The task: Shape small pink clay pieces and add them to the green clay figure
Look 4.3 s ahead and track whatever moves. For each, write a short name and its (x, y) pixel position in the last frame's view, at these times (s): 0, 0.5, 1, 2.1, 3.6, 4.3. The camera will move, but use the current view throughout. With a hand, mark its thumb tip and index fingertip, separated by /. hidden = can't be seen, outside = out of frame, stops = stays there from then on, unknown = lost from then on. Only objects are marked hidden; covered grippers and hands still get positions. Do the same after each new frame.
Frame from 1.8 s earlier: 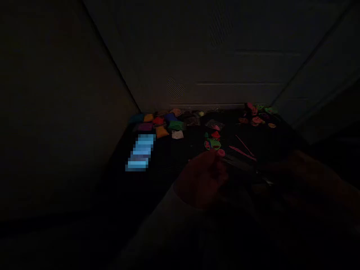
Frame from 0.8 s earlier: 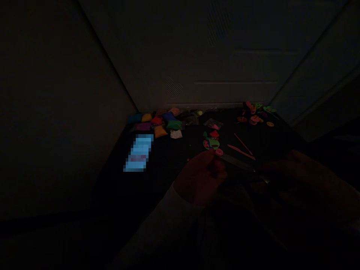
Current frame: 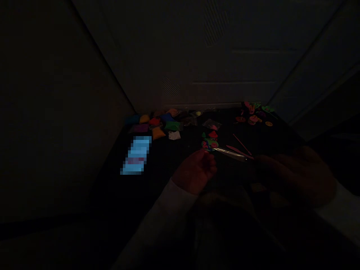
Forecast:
metal scissors with dark handles: (245, 159) (234, 154) (231, 152) (225, 150) (225, 156) (258, 140)
left hand: (202, 151)/(204, 153) (187, 150)/(187, 150) (182, 166)/(186, 163) (194, 153)/(193, 145) (203, 155)/(205, 152) (202, 155)/(204, 152)
right hand: (267, 173)/(257, 159) (249, 160)/(240, 152) (246, 161)/(237, 151) (242, 154)/(233, 150) (239, 159)/(231, 155) (266, 150)/(264, 143)

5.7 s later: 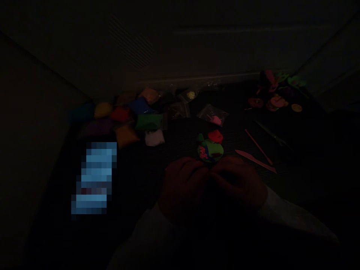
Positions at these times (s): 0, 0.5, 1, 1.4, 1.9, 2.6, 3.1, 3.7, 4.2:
left hand: (205, 178)/(208, 171) (203, 177)/(206, 167) (183, 183)/(185, 176) (187, 191)/(192, 187) (190, 191)/(194, 186) (189, 186)/(195, 181) (191, 188)/(194, 186) (188, 183)/(196, 178) (191, 187)/(201, 187)
right hand: (213, 176)/(211, 175) (214, 174)/(211, 173) (221, 180)/(216, 175) stops

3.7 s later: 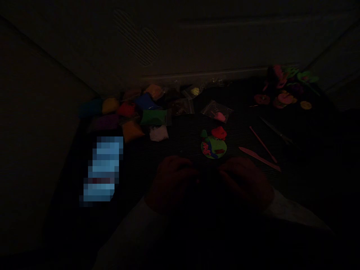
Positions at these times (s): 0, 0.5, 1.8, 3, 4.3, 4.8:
small pink clay piece: (197, 181) hidden (202, 188) (208, 171) (210, 174) (210, 176)
left hand: (190, 178)/(198, 173) (193, 182)/(203, 182) (198, 190)/(201, 186) (206, 176)/(208, 169) stops
right hand: (224, 175)/(219, 170) (224, 175)/(219, 171) (224, 177)/(219, 172) (216, 177)/(214, 170) (216, 176)/(212, 173) (216, 176)/(213, 176)

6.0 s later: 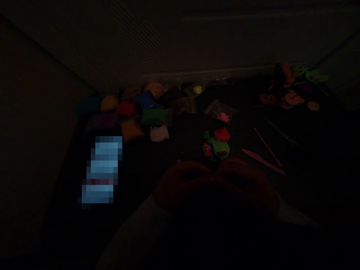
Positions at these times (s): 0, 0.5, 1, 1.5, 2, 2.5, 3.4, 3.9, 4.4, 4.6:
small pink clay piece: (213, 180) (210, 177) (210, 172) hidden hidden hidden (206, 158) (206, 158) (208, 158) (209, 158)
left hand: (211, 179)/(210, 174) (209, 176)/(208, 174) (209, 177)/(208, 172) (203, 171)/(202, 166) (209, 168)/(203, 148) (206, 165)/(200, 145) (202, 161)/(204, 160) stops
right hand: (218, 182)/(214, 179) (219, 184)/(215, 172) (216, 181)/(213, 172) (219, 171)/(215, 164) (215, 167)/(212, 160) (215, 165)/(211, 158) (215, 165)/(210, 159) (214, 165)/(209, 158) (224, 168)/(220, 156) (223, 168)/(219, 159)

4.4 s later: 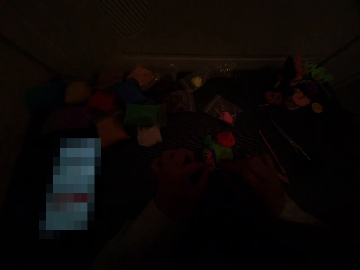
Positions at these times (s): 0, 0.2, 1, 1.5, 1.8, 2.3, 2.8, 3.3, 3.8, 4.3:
thin pink sculpting stick: (272, 151) (272, 151) (272, 151) (272, 151) (272, 151) (270, 148) (286, 177) (252, 198) (241, 190) (236, 187)
left hand: (206, 171)/(207, 169) (206, 170)/(207, 168) (206, 167)/(205, 164) (189, 159)/(190, 151) (173, 153)/(172, 146) (171, 178)/(170, 165) (171, 174)/(168, 159) (193, 163)/(199, 155) (195, 162)/(202, 152) (195, 162)/(203, 151)
right hand: (228, 177)/(224, 165) (227, 178)/(222, 168) (225, 182)/(218, 174) (290, 175)/(287, 164) (289, 180)/(285, 168) (276, 155)/(273, 152) (315, 171)/(309, 159) (246, 201)/(238, 195) (246, 197)/(233, 191) (240, 196)/(231, 190)

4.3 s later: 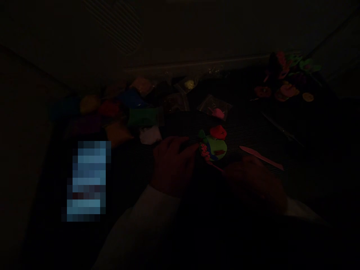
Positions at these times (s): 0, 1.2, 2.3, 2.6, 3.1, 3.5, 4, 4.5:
thin pink sculpting stick: (228, 173) (227, 174) (227, 172) (226, 171) (226, 172) (227, 172) (244, 162) (242, 162)
right hand: (233, 182)/(223, 177) (238, 186)/(227, 180) (237, 183)/(227, 179) (237, 183)/(226, 180) (235, 182)/(223, 178) (235, 184)/(227, 180) (246, 171)/(239, 160) (245, 174)/(238, 162)

